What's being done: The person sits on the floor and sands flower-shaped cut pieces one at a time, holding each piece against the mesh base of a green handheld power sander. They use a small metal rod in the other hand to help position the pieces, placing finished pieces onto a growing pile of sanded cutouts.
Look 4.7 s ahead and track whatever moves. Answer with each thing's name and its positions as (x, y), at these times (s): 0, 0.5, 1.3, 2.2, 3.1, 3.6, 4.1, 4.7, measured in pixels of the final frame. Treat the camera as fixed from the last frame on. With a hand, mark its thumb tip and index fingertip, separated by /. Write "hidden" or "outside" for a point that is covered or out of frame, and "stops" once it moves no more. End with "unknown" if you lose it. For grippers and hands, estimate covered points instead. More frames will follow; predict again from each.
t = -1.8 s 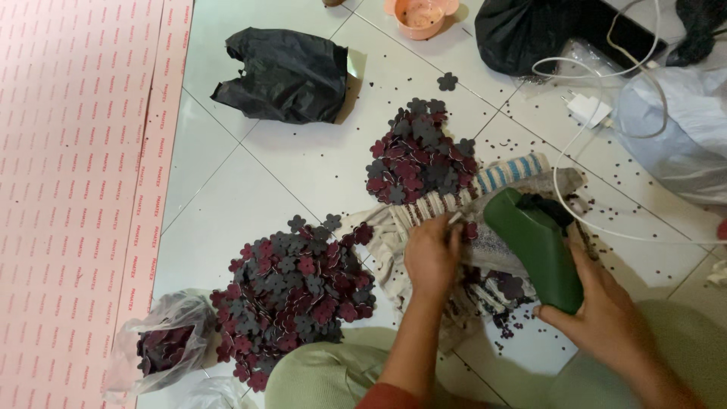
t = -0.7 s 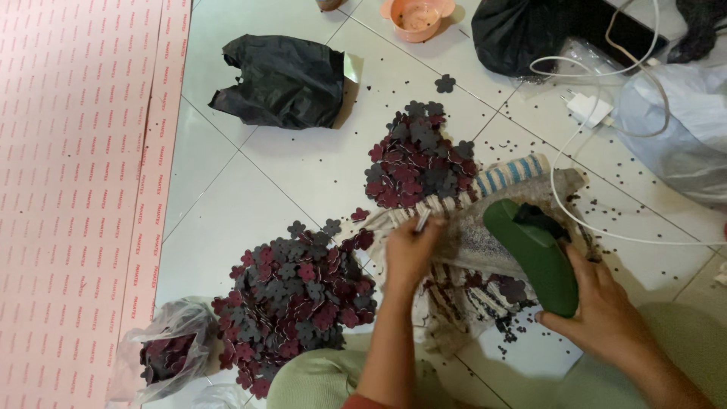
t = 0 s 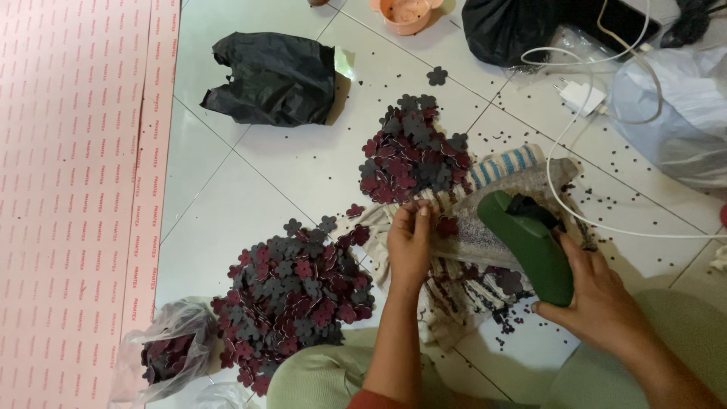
green plastic shoe last with black strap: (528, 245) (527, 245) (561, 242) (524, 243) (509, 245) (518, 249) (519, 242) (518, 243)
small metal rod: (418, 204) (420, 212) (455, 217) (454, 217) (449, 219) (397, 212) (357, 213) (390, 196)
left hand: (424, 208)/(428, 203) (431, 214)/(434, 210) (453, 226)/(449, 216) (451, 229)/(449, 218) (450, 225)/(448, 213) (412, 216)/(411, 209) (370, 217)/(360, 214) (405, 196)/(400, 203)
right hand: (534, 310)/(566, 234) (532, 307)/(565, 233) (546, 336)/(573, 262) (491, 319)/(523, 229) (512, 313)/(553, 234) (526, 315)/(558, 240) (522, 304)/(556, 232) (524, 304)/(553, 231)

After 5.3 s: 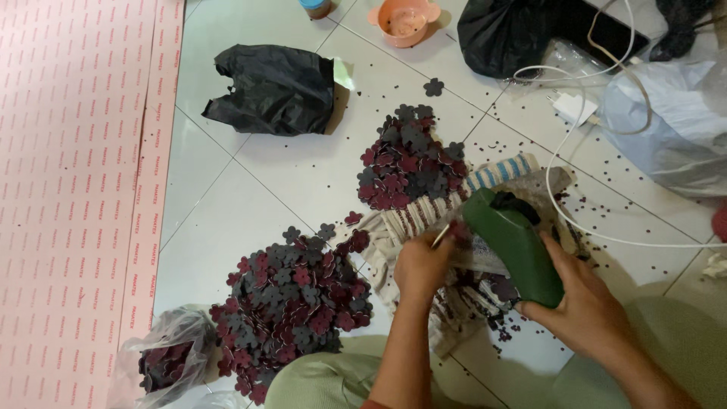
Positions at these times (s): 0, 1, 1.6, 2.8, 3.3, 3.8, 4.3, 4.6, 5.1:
green plastic shoe last with black strap: (516, 245) (511, 248) (512, 248) (644, 251) (520, 250) (509, 254) (530, 251) (527, 252) (523, 249)
small metal rod: (441, 235) (421, 225) (442, 227) (457, 230) (457, 229) (444, 225) (427, 227) (443, 233) (380, 246)
left hand: (452, 238)/(440, 245) (432, 226)/(430, 222) (443, 233)/(446, 225) (459, 238)/(456, 227) (457, 240)/(455, 227) (448, 231)/(447, 228) (430, 237)/(425, 227) (449, 234)/(441, 228) (388, 253)/(379, 237)
right hand: (522, 310)/(550, 234) (521, 312)/(546, 237) (520, 314)/(547, 237) (522, 333)/(559, 251) (516, 340)/(547, 255) (516, 318)/(552, 241) (535, 320)/(575, 251) (534, 314)/(570, 244) (529, 313)/(567, 242)

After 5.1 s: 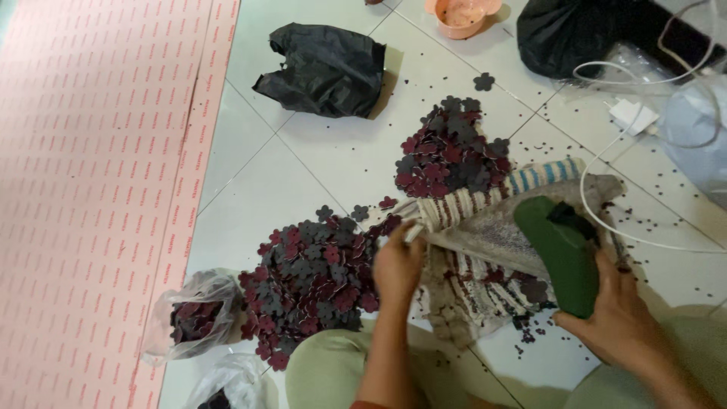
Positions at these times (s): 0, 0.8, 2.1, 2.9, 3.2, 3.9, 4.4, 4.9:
green plastic shoe last with black strap: (559, 253) (536, 269) (529, 229) (532, 223) (538, 216) (525, 197) stops
small metal rod: (413, 233) (415, 254) (416, 244) (408, 225) (411, 183) (406, 192) (413, 189) (451, 209)
maroon flower cutout: hidden hidden hidden hidden hidden hidden (460, 177) (477, 240)
grey stone slab: (502, 233) (503, 253) (493, 260) (490, 248) (482, 230) stops
striped cream towel: (471, 203) (457, 217) (447, 220) (450, 212) stops
left hand: (421, 241)/(413, 225) (433, 256)/(418, 254) (434, 249)/(418, 248) (426, 223)/(405, 215) (409, 186)/(421, 180) (407, 190)/(412, 180) (416, 188)/(420, 178) (461, 221)/(463, 215)
right hand: (556, 318)/(606, 252) (536, 332)/(574, 260) (511, 277)/(568, 229) (510, 268)/(572, 225) (510, 260)/(578, 225) (443, 183)/(451, 157) (464, 190)/(455, 173) (511, 269)/(517, 232)

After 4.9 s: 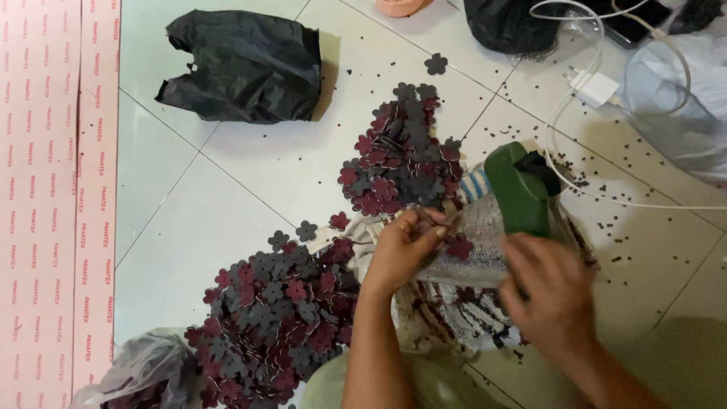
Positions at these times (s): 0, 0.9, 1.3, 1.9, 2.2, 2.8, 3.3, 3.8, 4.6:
green plastic shoe last with black strap: (523, 204) (527, 216) (526, 218) (528, 230) (673, 269) (693, 299) (571, 261) (535, 237) (543, 242)
small metal rod: (427, 218) (435, 225) (436, 225) (464, 244) (469, 245) (468, 242) (468, 244) (461, 240) (336, 205)
left hand: (441, 230)/(441, 223) (445, 238)/(449, 232) (447, 239)/(453, 235) (462, 253)/(465, 241) (467, 254)/(468, 242) (461, 252)/(467, 239) (462, 254)/(468, 240) (459, 253)/(464, 242) (353, 196)/(355, 186)
right hand: (505, 278)/(507, 237) (515, 259)/(564, 210) (512, 257)/(564, 211) (531, 307)/(576, 225) (557, 353)/(609, 261) (563, 361)/(647, 262) (547, 348)/(605, 264) (523, 306)/(589, 241) (477, 263)/(470, 229)

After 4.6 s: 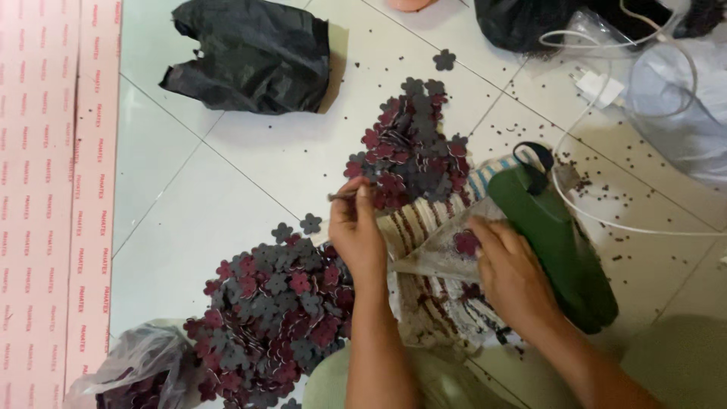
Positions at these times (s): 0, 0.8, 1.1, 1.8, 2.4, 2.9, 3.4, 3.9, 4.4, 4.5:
green plastic shoe last with black strap: (554, 244) (554, 244) (554, 244) (533, 216) (534, 227) (527, 233) (511, 253) (543, 247) (661, 255) (550, 262)
small metal rod: (344, 197) (313, 200) (388, 192) (442, 218) (451, 222) (472, 236) stops
maroon flower cutout: hidden (408, 187) (439, 219) (465, 242) (465, 242) hidden hidden hidden hidden hidden
left hand: (361, 188)/(363, 178) (319, 194)/(319, 181) (382, 189)/(389, 182) (452, 224)/(459, 224) (459, 234)/(466, 230) (467, 244)/(478, 232) (467, 245)/(454, 247) (468, 246)/(467, 237) (476, 246)/(475, 232) (473, 247)/(473, 234)
right hand: (483, 257)/(477, 224) (398, 184)/(404, 178) (449, 222)/(452, 206) (532, 277)/(541, 255) (526, 285)/(579, 228) (526, 301)/(580, 231) (523, 323)/(568, 255) (519, 322)/(556, 250) (534, 328)/(560, 255) (523, 334)/(520, 306)

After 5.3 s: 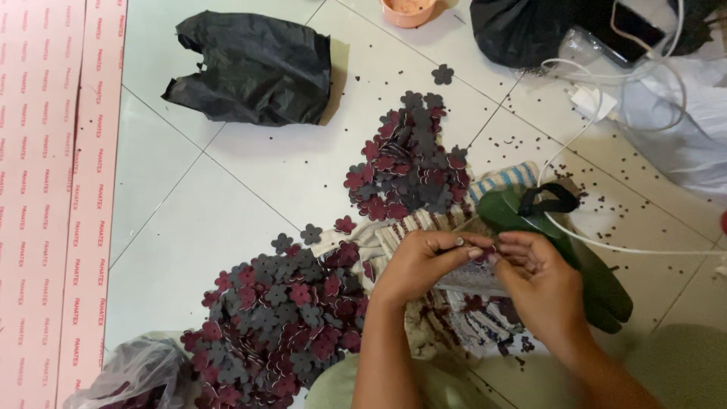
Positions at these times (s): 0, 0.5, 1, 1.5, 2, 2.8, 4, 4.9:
green plastic shoe last with black strap: (559, 252) (559, 252) (559, 252) (559, 252) (559, 252) (533, 236) (574, 255) (498, 275)
small metal rod: (466, 243) (317, 201) (439, 226) (440, 229) (447, 234) (470, 256) (476, 256) (461, 254)
maroon flower cutout: (486, 254) (450, 254) (463, 258) stops
left hand: (475, 253)/(479, 253) (340, 201)/(330, 183) (447, 240)/(451, 232) (447, 240)/(451, 234) (452, 247)/(458, 241) (466, 263)/(462, 260) (478, 264)/(475, 252) (461, 268)/(455, 261)
right hand: (495, 260)/(502, 240) (465, 258)/(466, 238) (483, 267)/(482, 236) (477, 268)/(477, 239) (477, 268)/(477, 237) (533, 296)/(576, 229) (564, 349)/(598, 278) (516, 333)/(548, 259)

